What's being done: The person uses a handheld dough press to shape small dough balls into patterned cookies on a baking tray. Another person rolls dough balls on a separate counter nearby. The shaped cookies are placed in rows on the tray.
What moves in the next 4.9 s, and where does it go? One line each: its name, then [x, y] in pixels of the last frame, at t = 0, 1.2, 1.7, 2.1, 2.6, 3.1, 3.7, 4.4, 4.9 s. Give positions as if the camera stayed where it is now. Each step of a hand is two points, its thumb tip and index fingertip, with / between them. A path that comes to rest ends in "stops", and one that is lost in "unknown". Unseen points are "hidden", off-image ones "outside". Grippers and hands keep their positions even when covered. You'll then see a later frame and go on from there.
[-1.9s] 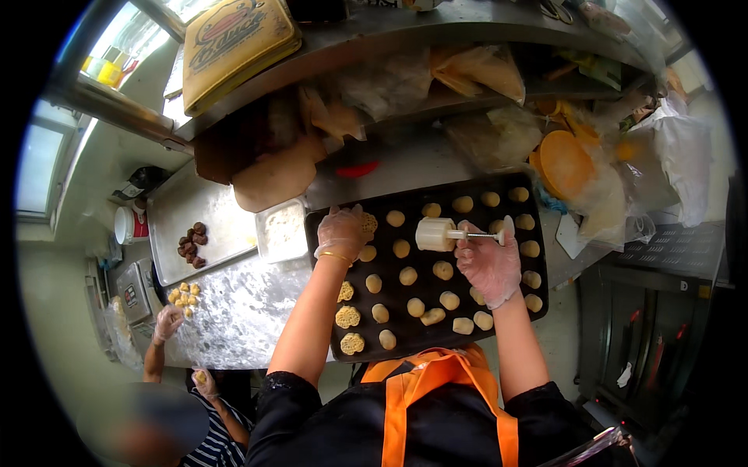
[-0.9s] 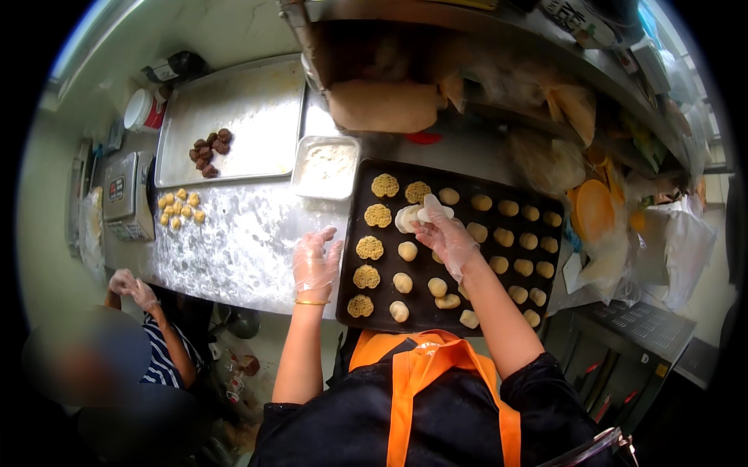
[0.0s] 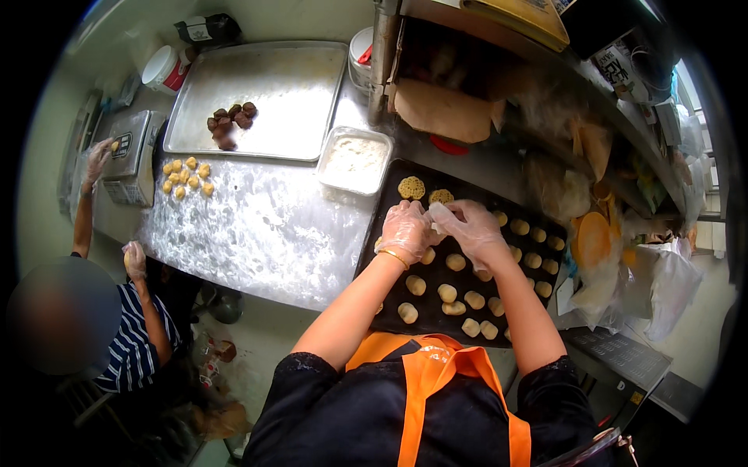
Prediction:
white plunger dough press: [434, 222] [436, 213] [439, 217] [441, 220] [443, 224] [436, 224] [453, 258] [430, 253] [421, 251]
left hand: [436, 234]/[428, 218] [432, 232]/[431, 217] [435, 231]/[437, 211] [429, 237]/[428, 223] [437, 232]/[431, 214] [431, 241]/[432, 207] [372, 255]/[374, 242] [356, 263]/[358, 255] [356, 260]/[358, 252]
right hand: [441, 207]/[447, 213] [423, 174]/[442, 204] [423, 175]/[442, 203] [422, 197]/[433, 197] [455, 186]/[445, 213] [451, 216]/[442, 219] [493, 250]/[465, 253] [452, 241]/[438, 249] [429, 243]/[424, 246]

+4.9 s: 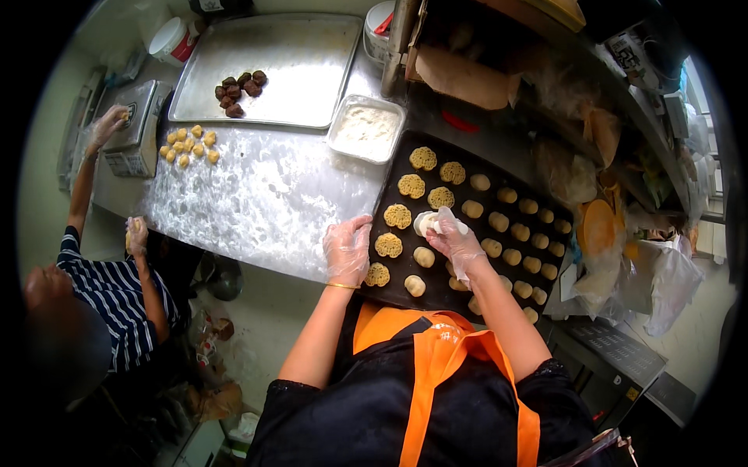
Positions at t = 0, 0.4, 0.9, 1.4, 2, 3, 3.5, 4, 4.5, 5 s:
white plunger dough press: [431, 224] [435, 230] [435, 238] hidden hidden [452, 223] [437, 228] [453, 231] [469, 245] [510, 248]
dough cookie piece: hidden hidden hidden hidden hidden hidden hidden [428, 225] [442, 233] [427, 225]
left hand: [365, 230]/[367, 222] [397, 236]/[398, 225] [423, 240]/[431, 225] [429, 236]/[432, 216] [436, 232]/[437, 207] [442, 230]/[443, 215] [427, 244]/[431, 215] [438, 247]/[440, 208] [447, 243]/[450, 220] [433, 224]/[434, 220]
right hand: [440, 216]/[434, 221] [446, 229]/[443, 229] [437, 212]/[437, 203] [437, 213]/[429, 191] [435, 184]/[439, 197] [453, 187]/[453, 205] [449, 220]/[444, 220] [501, 225]/[480, 223] [519, 243]/[497, 241] [566, 264]/[529, 248]

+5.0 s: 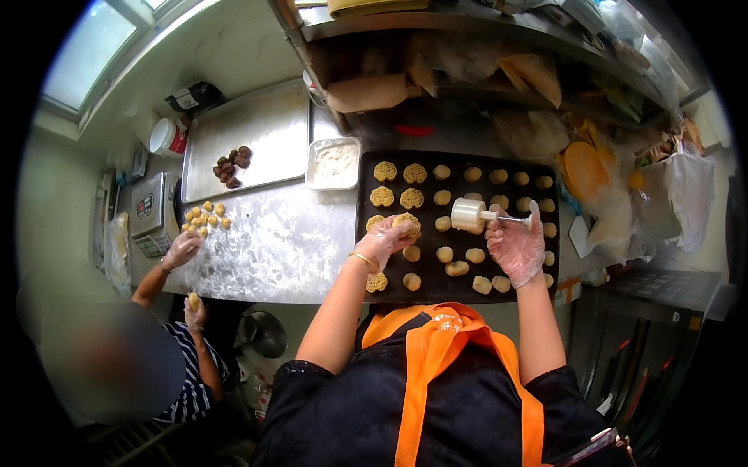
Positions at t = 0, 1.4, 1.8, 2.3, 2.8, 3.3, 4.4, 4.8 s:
white plunger dough press: [477, 215] [428, 253] [415, 252] [411, 253] hidden hidden hidden [425, 251]
left hand: [409, 222]/[414, 220] [362, 234]/[362, 235] [347, 256]/[351, 256] [394, 262]/[392, 249] [418, 258]/[412, 239] [415, 262]/[413, 243] [419, 260]/[416, 244] [421, 258]/[418, 244]
right hand: [540, 209]/[496, 209] [461, 237]/[440, 245] [429, 237]/[422, 240] [416, 240]/[416, 246] [389, 222]/[412, 235] [407, 237]/[406, 225] [405, 232]/[415, 232] [412, 222]/[419, 237]

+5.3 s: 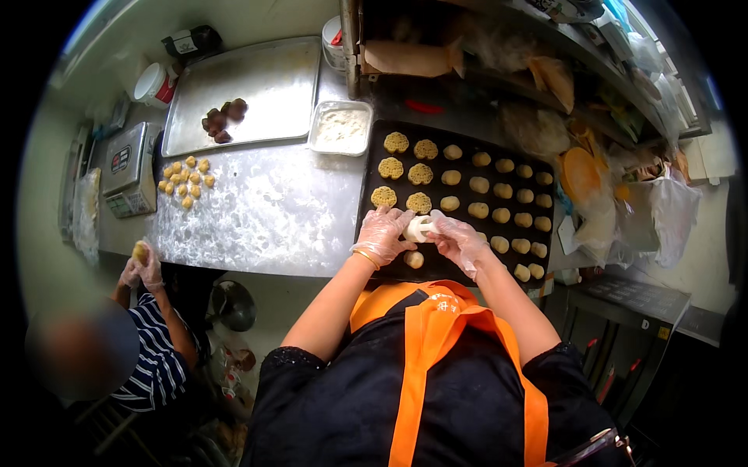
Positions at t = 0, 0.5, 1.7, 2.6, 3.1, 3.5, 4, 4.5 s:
white plunger dough press: [421, 229] [442, 258] [420, 256] hidden hidden hidden [418, 256] [413, 258]
left hand: [411, 246]/[412, 214] [370, 228]/[370, 217] [417, 265]/[415, 249] [410, 267]/[410, 262] [414, 262]/[406, 261] [408, 265]/[404, 260] [417, 268]/[410, 247] [404, 270]/[406, 246]
right hand: [438, 218]/[430, 220] [475, 248]/[456, 250] [417, 250]/[419, 252] [411, 231]/[418, 230] [412, 225]/[417, 223] [403, 233]/[406, 231] [414, 232]/[425, 246] [425, 257]/[419, 254]

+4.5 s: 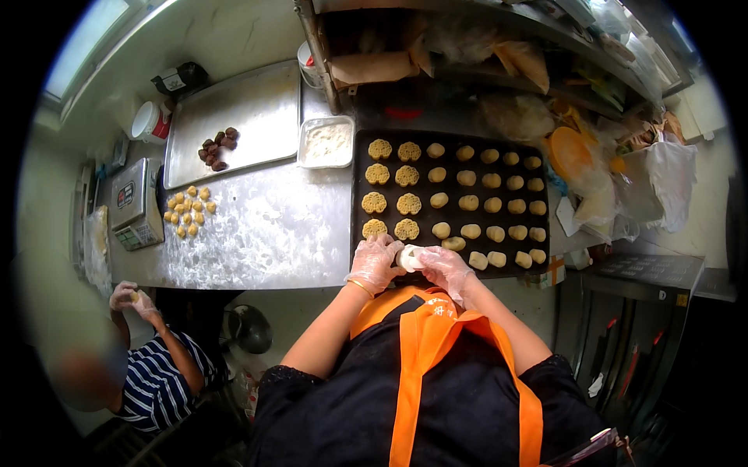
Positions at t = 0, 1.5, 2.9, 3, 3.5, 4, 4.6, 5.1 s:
white plunger dough press: [410, 258] [468, 232] [439, 147] [438, 148] [438, 152] hidden hidden hidden
left hand: [404, 271]/[402, 247] [405, 254]/[406, 248] [397, 260]/[393, 266] [396, 261]/[392, 266] [426, 174]/[424, 157] [449, 160]/[430, 138] stops
right hand: [420, 255]/[415, 253] [524, 229]/[486, 227] [448, 126]/[439, 138] [448, 125]/[438, 140] [436, 131]/[440, 155] [435, 143]/[420, 125] [442, 147]/[426, 128] [442, 146]/[428, 118]

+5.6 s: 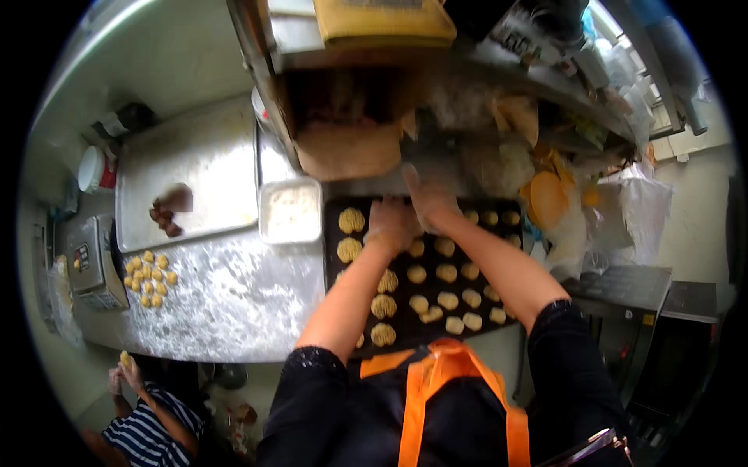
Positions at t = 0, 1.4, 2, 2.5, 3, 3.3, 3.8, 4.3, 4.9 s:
white plunger dough press: hidden [428, 247] [414, 244] [419, 239] hidden hidden hidden [422, 237] [428, 246]
left hand: [422, 225]/[407, 199] [359, 266]/[358, 259] [371, 265]/[370, 260] [421, 252]/[409, 236] [413, 254]/[402, 236] [411, 252]/[404, 238] [410, 254]/[404, 242] [420, 246]/[406, 236] [410, 262]/[399, 230]
right hand: [416, 199]/[410, 165] [455, 232]/[436, 239] [414, 234]/[409, 241] [416, 236]/[420, 236] [412, 234]/[396, 213] [418, 238]/[398, 212] [416, 233]/[401, 203] [419, 222]/[424, 203] [446, 233]/[431, 237]

